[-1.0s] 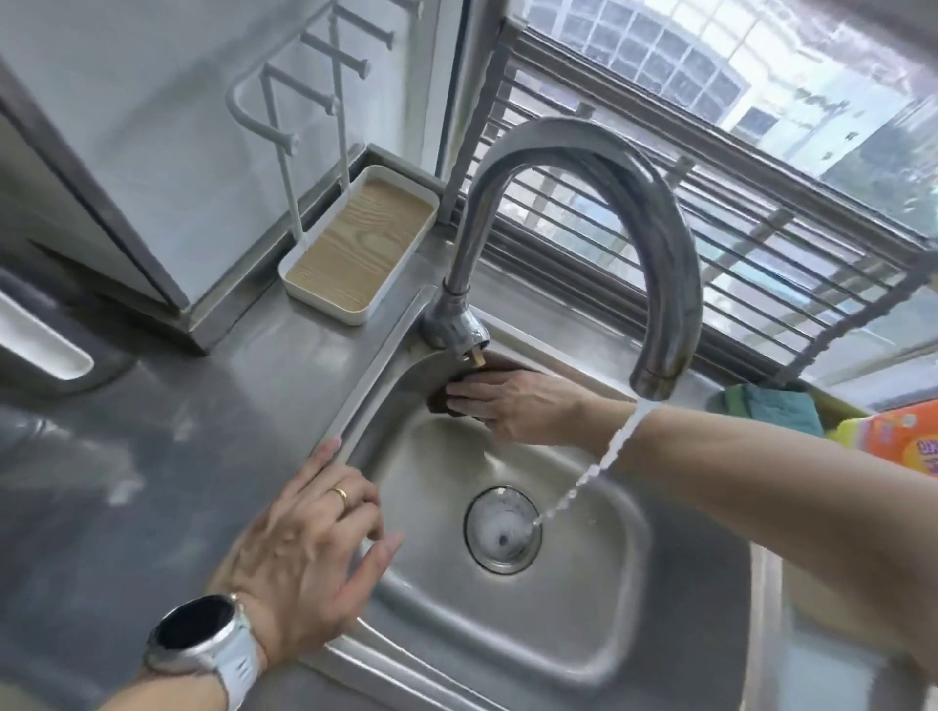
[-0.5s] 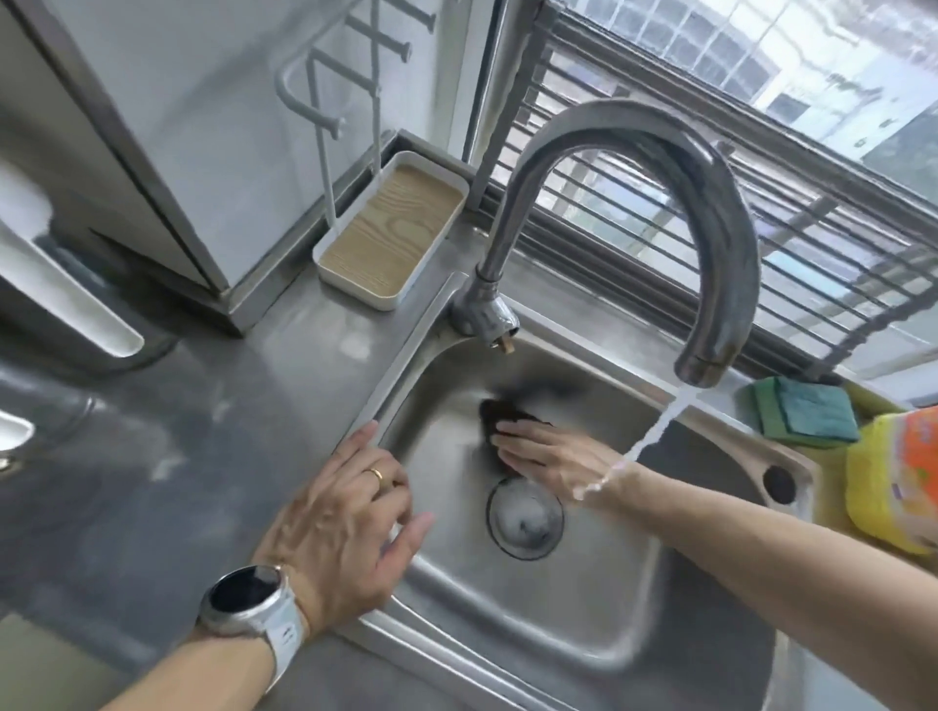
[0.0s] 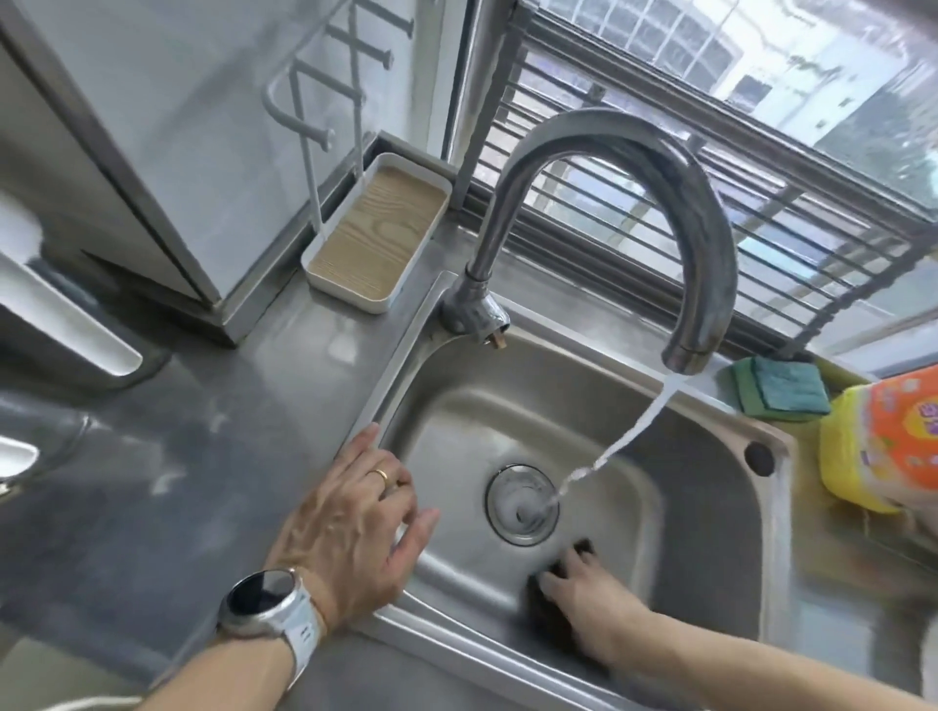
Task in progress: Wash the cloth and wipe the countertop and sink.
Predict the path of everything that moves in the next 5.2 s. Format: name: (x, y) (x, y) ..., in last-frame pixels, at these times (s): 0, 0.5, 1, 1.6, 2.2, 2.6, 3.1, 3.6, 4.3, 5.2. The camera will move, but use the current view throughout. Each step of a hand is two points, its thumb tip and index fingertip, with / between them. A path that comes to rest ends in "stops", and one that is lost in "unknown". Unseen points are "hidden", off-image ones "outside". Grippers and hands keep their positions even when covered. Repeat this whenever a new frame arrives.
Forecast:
dark brown cloth: (554, 601) (441, 452) (598, 481) (458, 397) (443, 559) (438, 567) (613, 477) (590, 469) hidden (588, 523)
left hand: (431, 505)/(406, 520) (426, 497)/(405, 515) (423, 497)/(405, 512) (423, 494)/(406, 513) (424, 501)/(406, 522) (430, 503)/(412, 516) (622, 436)/(607, 456) (578, 425)/(598, 451) (559, 468)/(561, 487) (588, 503)/(579, 492)
right hand: (578, 618)/(550, 585) (455, 466)/(457, 438) (607, 507)/(611, 469) (468, 433)/(470, 403) (463, 535)/(458, 521) (468, 547)/(467, 540) (638, 426)/(588, 445) (590, 424)/(559, 435) (550, 464)/(560, 469) (617, 522)/(609, 502)

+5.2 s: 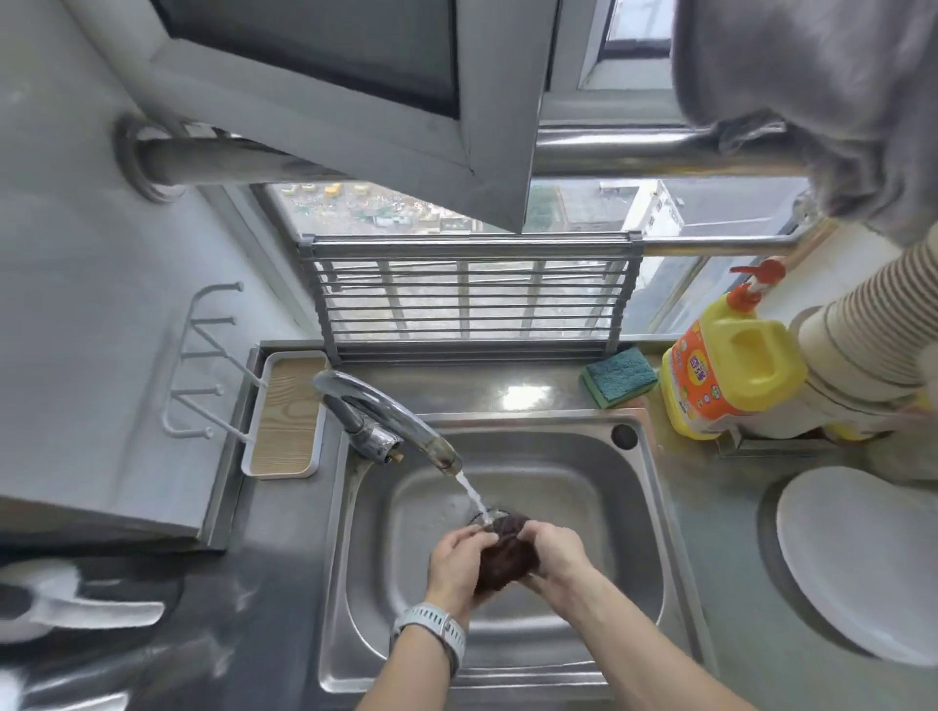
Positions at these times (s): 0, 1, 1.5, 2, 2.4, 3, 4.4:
dark brown cloth: (503, 554) (525, 542) (517, 559) (523, 559) (503, 553) (347, 405) (369, 405)
left hand: (496, 541)/(492, 534) (446, 622)/(440, 579) (408, 564)/(420, 557) (426, 550)/(412, 541) (392, 636)/(389, 592) (272, 487)/(280, 480) (379, 458)/(395, 467)
right hand: (520, 545)/(512, 532) (614, 526)/(620, 497) (624, 554)/(611, 523) (651, 524)/(628, 487) (641, 493)/(614, 466) (431, 316)/(439, 320) (378, 450)/(386, 459)

